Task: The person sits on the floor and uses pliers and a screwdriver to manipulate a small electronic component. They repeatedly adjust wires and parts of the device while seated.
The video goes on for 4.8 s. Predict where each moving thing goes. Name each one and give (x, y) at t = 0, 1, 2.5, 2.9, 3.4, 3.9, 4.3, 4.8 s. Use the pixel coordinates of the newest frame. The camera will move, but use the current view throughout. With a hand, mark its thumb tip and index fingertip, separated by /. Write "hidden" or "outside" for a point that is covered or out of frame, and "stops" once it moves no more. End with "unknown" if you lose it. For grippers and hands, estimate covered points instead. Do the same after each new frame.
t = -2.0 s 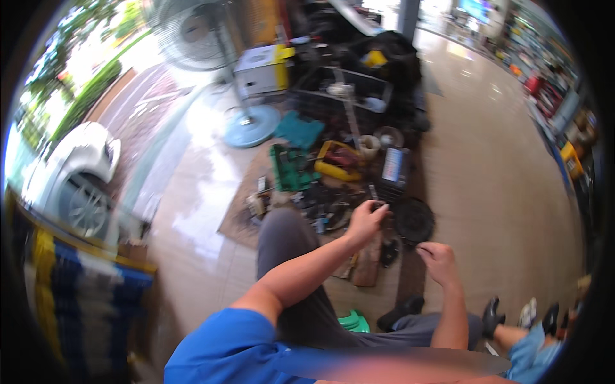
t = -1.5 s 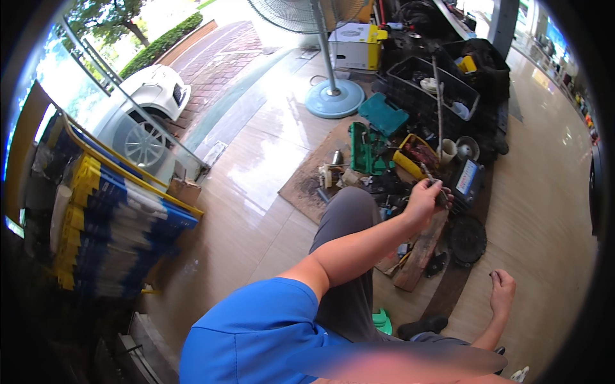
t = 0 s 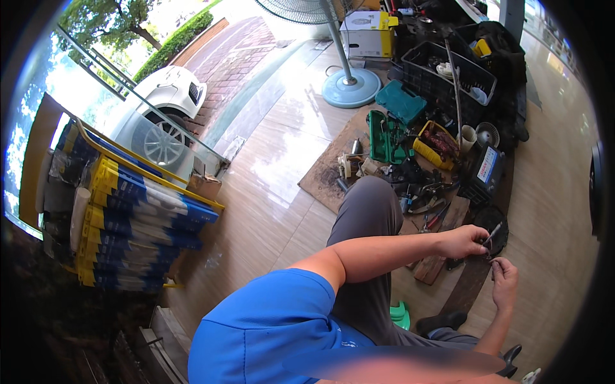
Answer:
small motor armature with metal shaft: (486, 242) (478, 230) (475, 234) (478, 241) (472, 223) (469, 199) (465, 183) (482, 229)
thin copper wire strand: hidden (488, 260) hidden hidden (491, 259) (489, 242) (496, 230) hidden
left hand: (484, 253)/(488, 249) (480, 237)/(480, 229) (475, 233)/(486, 219) (473, 248)/(487, 235) (476, 241)/(479, 227) (469, 190)/(473, 190) (462, 174)/(466, 170) (482, 234)/(490, 220)
right hand: (495, 261)/(492, 265) (502, 268)/(503, 267) (470, 252)/(467, 251) (484, 260)/(483, 256) (499, 268)/(498, 263) (503, 265)/(503, 261) (516, 266)/(516, 261) (471, 261)/(480, 242)

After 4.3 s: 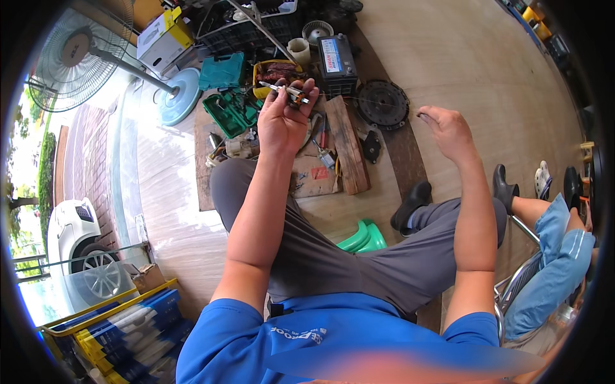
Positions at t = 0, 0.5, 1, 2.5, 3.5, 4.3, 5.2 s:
small motor armature with metal shaft: (293, 95) (347, 118) (356, 128) (295, 104) (286, 95) (229, 90) (363, 96)
thin copper wire strand: (370, 104) hidden hidden hidden hidden hidden (380, 118)
left hand: (283, 91)/(285, 83) (351, 122)/(349, 102) (357, 132)/(362, 108) (280, 98)/(290, 88) (288, 85)/(289, 82) (221, 84)/(224, 83) (369, 97)/(369, 79)
right hand: (423, 117)/(420, 112) (369, 151)/(365, 127) (365, 156)/(361, 160) (411, 124)/(418, 131) (481, 120)/(482, 127) (467, 136)/(471, 139) (381, 128)/(373, 130)

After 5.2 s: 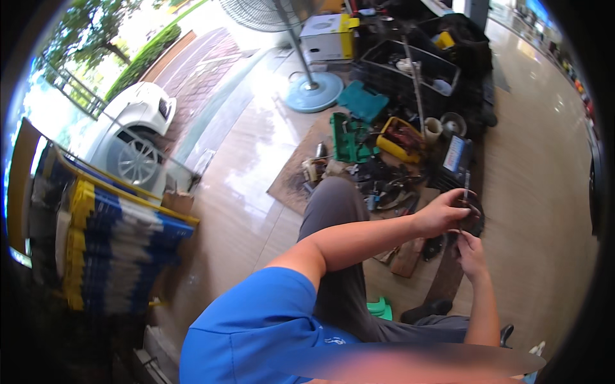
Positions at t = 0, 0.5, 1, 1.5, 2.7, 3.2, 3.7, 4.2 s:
small motor armature with metal shaft: (463, 206) (459, 223) (452, 188) (448, 213) (427, 156) (414, 147) (455, 194) (457, 219)
thin copper wire strand: (460, 228) (464, 228) (468, 228) (472, 228) (466, 200) (439, 158) (453, 191) (465, 224)
left hand: (467, 210)/(474, 196) (448, 239)/(458, 221) (456, 182)/(463, 172) (442, 226)/(456, 211) (420, 147)/(431, 143) (405, 136)/(419, 132) (456, 212)/(469, 180) (452, 238)/(472, 209)
right hand: (456, 236)/(449, 234) (481, 235)/(482, 226) (488, 239)/(490, 229) (511, 233)/(514, 225) (509, 250)/(514, 242) (504, 260)/(515, 248) (463, 242)/(472, 217) (468, 228)/(460, 230)

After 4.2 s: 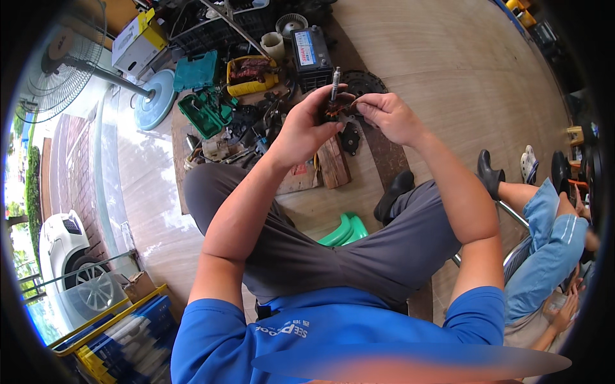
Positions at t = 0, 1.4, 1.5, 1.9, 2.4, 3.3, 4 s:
small motor armature with metal shaft: (333, 106) (323, 99) (317, 98) (278, 82) (280, 81) (346, 120) (317, 94)
thin copper wire strand: (350, 104) (370, 97) (368, 97) (348, 84) (359, 82) (358, 122) (356, 116)
left hand: (343, 128)/(343, 85) (334, 121)/(332, 95) (330, 117)/(323, 93) (282, 76)/(280, 71) (278, 79)/(281, 67) (350, 138)/(354, 106) (331, 110)/(322, 81)
right hand: (356, 106)/(350, 113) (418, 88)/(416, 82) (418, 89)/(416, 84) (420, 92)/(418, 87) (440, 89)/(439, 83) (368, 125)/(367, 121) (384, 129)/(384, 124)

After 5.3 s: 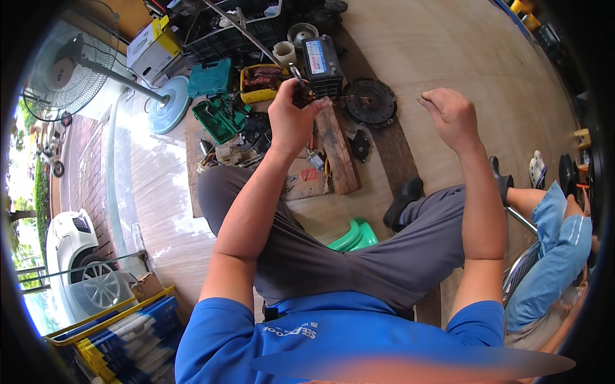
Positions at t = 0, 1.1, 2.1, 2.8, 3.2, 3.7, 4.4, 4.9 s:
small motor armature with metal shaft: (304, 91) (327, 100) (324, 102) (336, 107) (321, 98) (298, 89) (305, 104) (261, 84)
thin copper wire strand: (363, 97) (351, 104) (366, 119) (379, 105) (374, 103) (367, 94) (363, 101) (353, 88)
left hand: (325, 102)/(305, 85) (331, 110)/(331, 81) (324, 104)/(322, 80) (336, 115)/(344, 91) (340, 112)/(328, 92) (292, 84)/(295, 78) (312, 120)/(316, 95) (285, 85)/(264, 73)
right hand: (425, 101)/(428, 97) (363, 139)/(364, 94) (392, 130)/(391, 126) (423, 103)/(422, 95) (424, 108)/(423, 102) (427, 105)/(427, 99) (446, 91)/(447, 86) (447, 95)/(447, 92)

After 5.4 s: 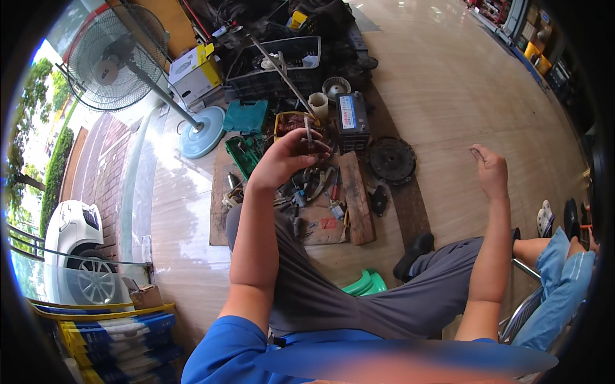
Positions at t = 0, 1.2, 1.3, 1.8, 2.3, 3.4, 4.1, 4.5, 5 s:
small motor armature with metal shaft: (310, 146) (275, 127) (285, 127) (367, 170) (362, 168) (359, 160) (339, 147) (330, 141) (341, 147)
thin copper wire strand: (389, 149) (321, 126) (319, 127) (370, 185) (383, 176) (396, 159) (389, 158) (383, 149) (372, 150)
left hand: (315, 158)/(319, 135) (262, 123)/(274, 110) (275, 125)/(284, 109) (366, 181)/(374, 149) (363, 179)/(367, 155) (357, 168)/(365, 142) (352, 159)/(343, 140) (324, 139)/(332, 127) (337, 149)/(342, 131)
right hand: (473, 150)/(475, 146) (474, 161)/(474, 155) (465, 175)/(466, 156) (375, 200)/(368, 189) (399, 179)/(398, 175) (436, 160)/(434, 149) (437, 162)/(435, 152) (442, 159)/(441, 151) (435, 174)/(435, 154)

